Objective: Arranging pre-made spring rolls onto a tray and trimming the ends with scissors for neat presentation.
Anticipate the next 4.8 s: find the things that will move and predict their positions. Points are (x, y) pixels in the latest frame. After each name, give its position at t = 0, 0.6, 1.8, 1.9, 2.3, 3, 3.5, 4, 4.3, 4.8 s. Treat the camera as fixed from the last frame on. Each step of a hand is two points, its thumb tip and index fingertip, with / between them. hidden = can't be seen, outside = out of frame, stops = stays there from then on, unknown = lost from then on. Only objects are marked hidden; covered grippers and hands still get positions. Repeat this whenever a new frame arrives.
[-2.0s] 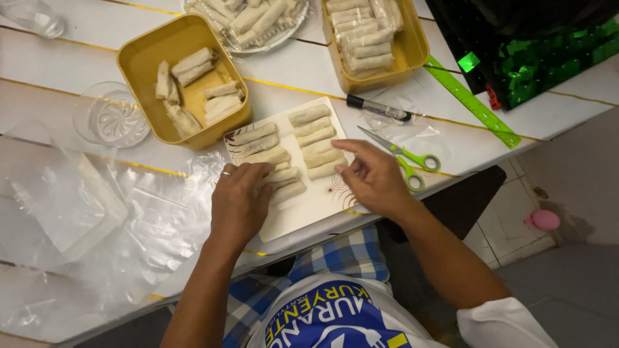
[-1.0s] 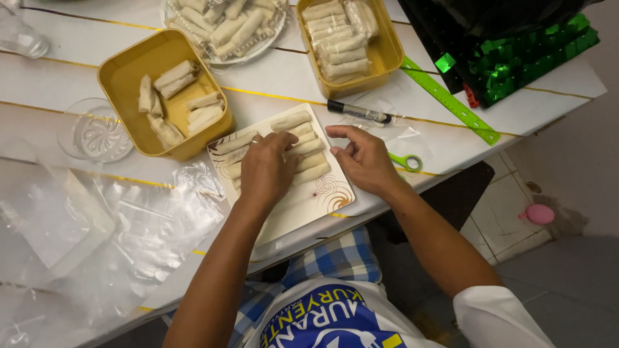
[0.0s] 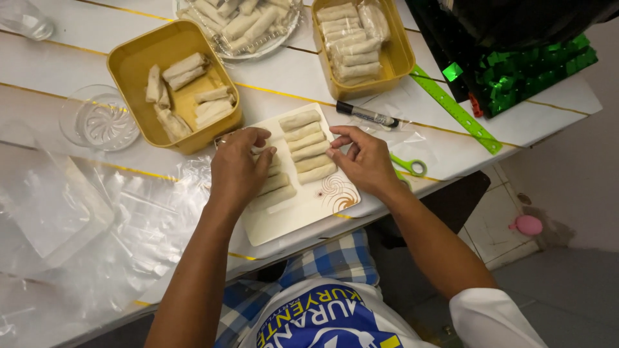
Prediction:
pale spring roll: (310, 152) (310, 152) (317, 152) (319, 153) (319, 151) (318, 148) (307, 128) (308, 119) (307, 119) (311, 131)
left hand: (270, 151)/(268, 137) (289, 159)/(288, 140) (302, 164)/(303, 158) (303, 166)/(305, 160) (304, 166)/(308, 159) (308, 172)/(308, 162) (293, 138)/(292, 130) (295, 125)/(297, 121) (292, 122)/(294, 118) (299, 138)/(302, 131)
right hand: (333, 152)/(331, 132) (346, 152)/(342, 132) (347, 156)/(345, 136) (347, 156)/(344, 138) stops

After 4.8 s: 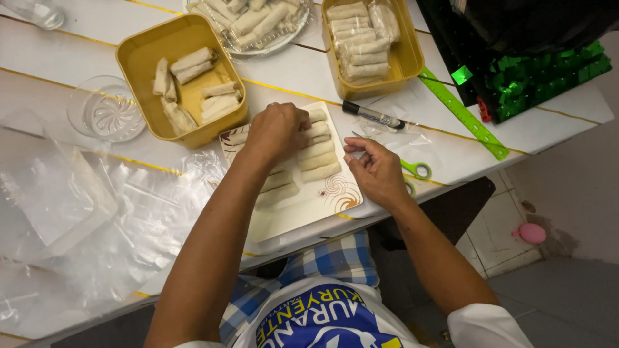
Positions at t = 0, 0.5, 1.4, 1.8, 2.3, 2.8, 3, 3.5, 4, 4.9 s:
pale spring roll: (315, 130) (311, 126) (317, 129) (316, 129) (288, 135) (246, 160) (249, 169) (255, 167) (249, 174) (280, 190)
left hand: (303, 137)/(306, 129) (298, 135)/(299, 126) (305, 136)/(308, 129) (303, 136)/(306, 130) (279, 146)/(278, 136) (234, 175)/(233, 164) (237, 184)/(236, 174) (242, 181)/(243, 171) (236, 187)/(234, 179) (264, 204)/(264, 196)

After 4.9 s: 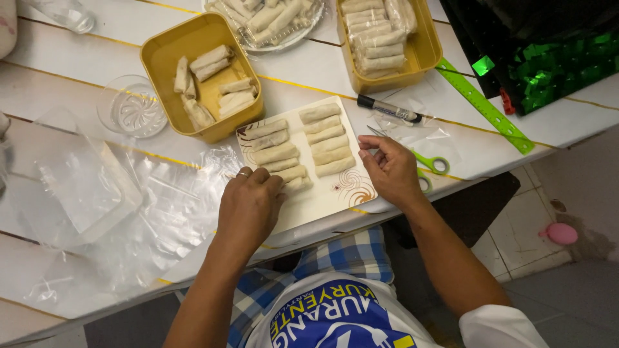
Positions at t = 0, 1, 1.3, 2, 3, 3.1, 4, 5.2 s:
pale spring roll: (294, 184) (289, 176) (283, 166) (278, 167) stops
cream spring roll: (266, 130) (266, 130) (266, 130) (268, 125) (278, 123) (280, 123) (277, 129) (210, 173)
cream spring roll: (270, 141) (270, 141) (270, 141) (270, 141) (270, 141) (270, 141) (270, 141) (257, 143)
left hand: (279, 197)/(278, 188) (277, 191)/(276, 183) (270, 180)/(269, 170) (250, 148)/(252, 142) (267, 130)/(267, 127) (265, 135)/(270, 133) (266, 140)/(268, 129) (216, 186)/(211, 168)
right hand: (364, 153)/(360, 140) (363, 151)/(359, 138) (363, 151)/(360, 138) (364, 150)/(360, 137) (363, 150)/(359, 137) (363, 151)/(359, 138) (363, 149)/(362, 134) (270, 143)/(266, 139)

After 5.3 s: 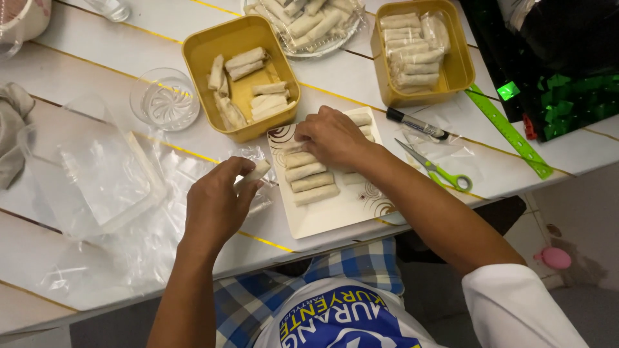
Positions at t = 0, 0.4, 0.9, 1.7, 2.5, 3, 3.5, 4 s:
cream spring roll: (253, 173) (255, 174) (271, 168) (279, 159) (280, 161) (309, 142) stops
cream spring roll: (294, 147) (325, 122) (357, 129) (364, 137) (362, 135) stops
left hand: (255, 186)/(251, 168) (257, 187)/(253, 170) (268, 181)/(266, 164) (277, 173)/(276, 154) (278, 173)/(275, 155) (302, 151)/(304, 138) stops
right hand: (305, 148)/(303, 142) (334, 125)/(328, 116) (364, 127)/(364, 127) (374, 142)/(373, 126) (379, 147)/(384, 113) (389, 147)/(393, 122) (362, 145)/(363, 133) (364, 140)/(364, 126)

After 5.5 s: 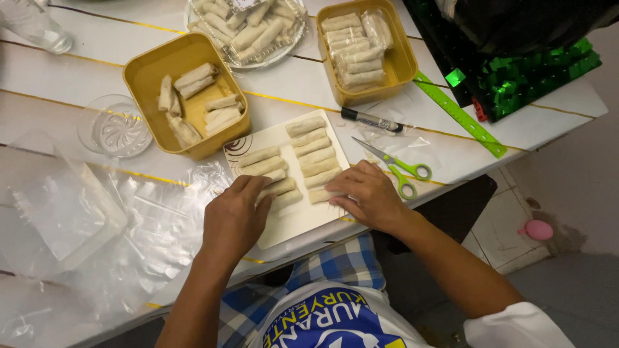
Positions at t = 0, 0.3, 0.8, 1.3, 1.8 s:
left hand: (267, 199)/(270, 184) (251, 203)/(247, 190) (238, 223)/(234, 205) stops
right hand: (328, 199)/(327, 190) (332, 199)/(333, 180) (331, 196)/(335, 183) (333, 193)/(336, 174) (337, 195)/(348, 160)

